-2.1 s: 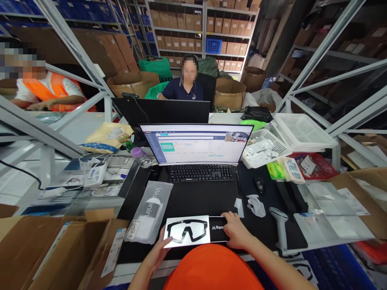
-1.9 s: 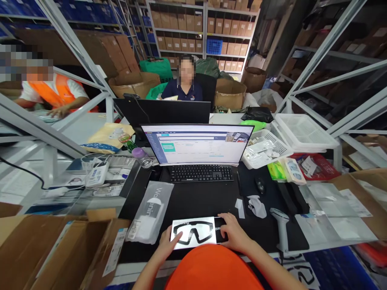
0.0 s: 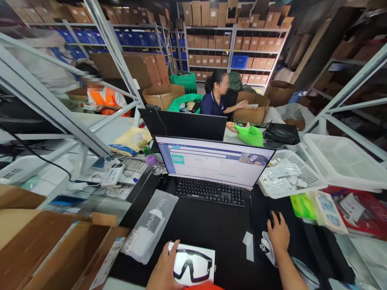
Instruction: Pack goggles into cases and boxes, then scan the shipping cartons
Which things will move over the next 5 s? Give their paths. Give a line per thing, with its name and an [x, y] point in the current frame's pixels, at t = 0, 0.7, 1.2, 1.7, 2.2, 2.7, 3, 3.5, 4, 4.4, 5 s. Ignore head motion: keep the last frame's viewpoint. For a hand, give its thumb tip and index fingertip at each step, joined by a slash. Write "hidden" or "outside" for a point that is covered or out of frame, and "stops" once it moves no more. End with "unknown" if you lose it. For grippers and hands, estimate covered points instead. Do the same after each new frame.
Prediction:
left hand: [182, 285]/[176, 242] [183, 286]/[176, 242] [183, 287]/[176, 243] [183, 286]/[175, 244] [181, 229]/[179, 213] [190, 195]/[193, 190] stops
right hand: [270, 220]/[273, 212] [270, 218]/[272, 211] [270, 219]/[272, 212] [269, 219]/[274, 212] [241, 204]/[239, 201] [200, 196]/[200, 190] [202, 196]/[203, 191] [205, 193]/[207, 186] [202, 195]/[201, 188] [201, 198]/[198, 194] [198, 193]/[197, 187]

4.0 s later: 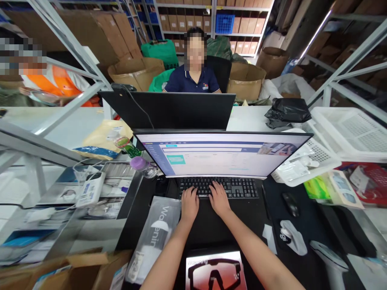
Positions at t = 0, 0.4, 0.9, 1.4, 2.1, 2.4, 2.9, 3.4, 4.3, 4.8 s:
right hand: [211, 194]/[208, 186] [210, 198]/[205, 193] [205, 192]/[204, 186] [207, 192]/[206, 185] [221, 197]/[219, 192] [215, 196]/[212, 193] [206, 199]/[202, 194] [202, 197]/[199, 192] [207, 192]/[205, 184] [206, 196]/[203, 188]

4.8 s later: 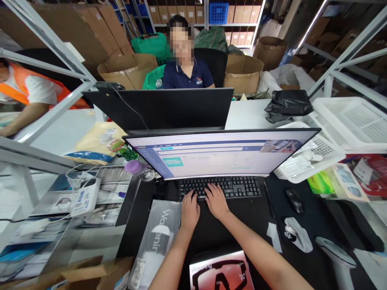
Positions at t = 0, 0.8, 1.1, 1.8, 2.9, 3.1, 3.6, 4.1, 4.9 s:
left hand: [194, 203]/[197, 194] [194, 204]/[197, 195] [194, 204]/[197, 195] [180, 221]/[183, 213] [188, 208]/[190, 201] [189, 209]/[191, 202] [192, 200]/[192, 193] [197, 192]/[188, 182] [188, 248]/[184, 234]
right hand: [207, 196]/[204, 189] [203, 195]/[201, 189] [204, 194]/[202, 184] [214, 196]/[212, 188] [203, 197]/[202, 187] [202, 196]/[201, 186] [253, 194]/[256, 185] [288, 199]/[296, 193] [288, 200]/[290, 192]

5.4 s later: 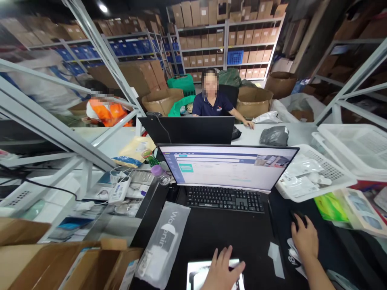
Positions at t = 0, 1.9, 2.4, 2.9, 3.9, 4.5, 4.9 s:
white goggles box with goggles picture: [215, 275] [229, 267] [239, 281] [244, 268] stops
frosted plastic pouch with white item: [163, 243] [163, 243] [163, 243] [164, 240] [181, 245] [190, 242] [190, 245]
gray handheld barcode scanner: [343, 281] outside hidden hidden hidden outside outside
black computer mouse: [299, 220] [305, 227] stops
left hand: [235, 279]/[243, 263] [214, 232]/[211, 236] [248, 246]/[231, 229] [186, 236]/[187, 229] [182, 257]/[182, 247] [201, 253]/[199, 250] [199, 253]/[196, 248]
right hand: [294, 222]/[295, 215] outside unknown

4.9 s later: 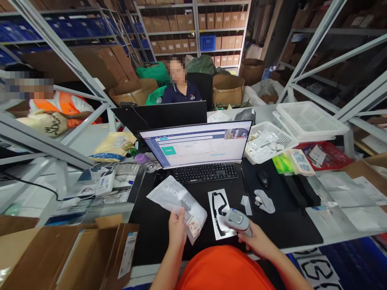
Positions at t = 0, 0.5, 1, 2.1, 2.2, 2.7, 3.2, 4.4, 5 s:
frosted plastic pouch with white item: [178, 206] [175, 227] stops
gray handheld barcode scanner: [236, 222] [290, 212] [292, 215] stops
left hand: [185, 207]/[183, 207] [162, 226]/[163, 232] [157, 242]/[160, 249] [157, 244]/[161, 248] stops
right hand: [239, 233]/[236, 221] [286, 212]/[287, 211] [263, 186]/[269, 179] [259, 182]/[259, 174] stops

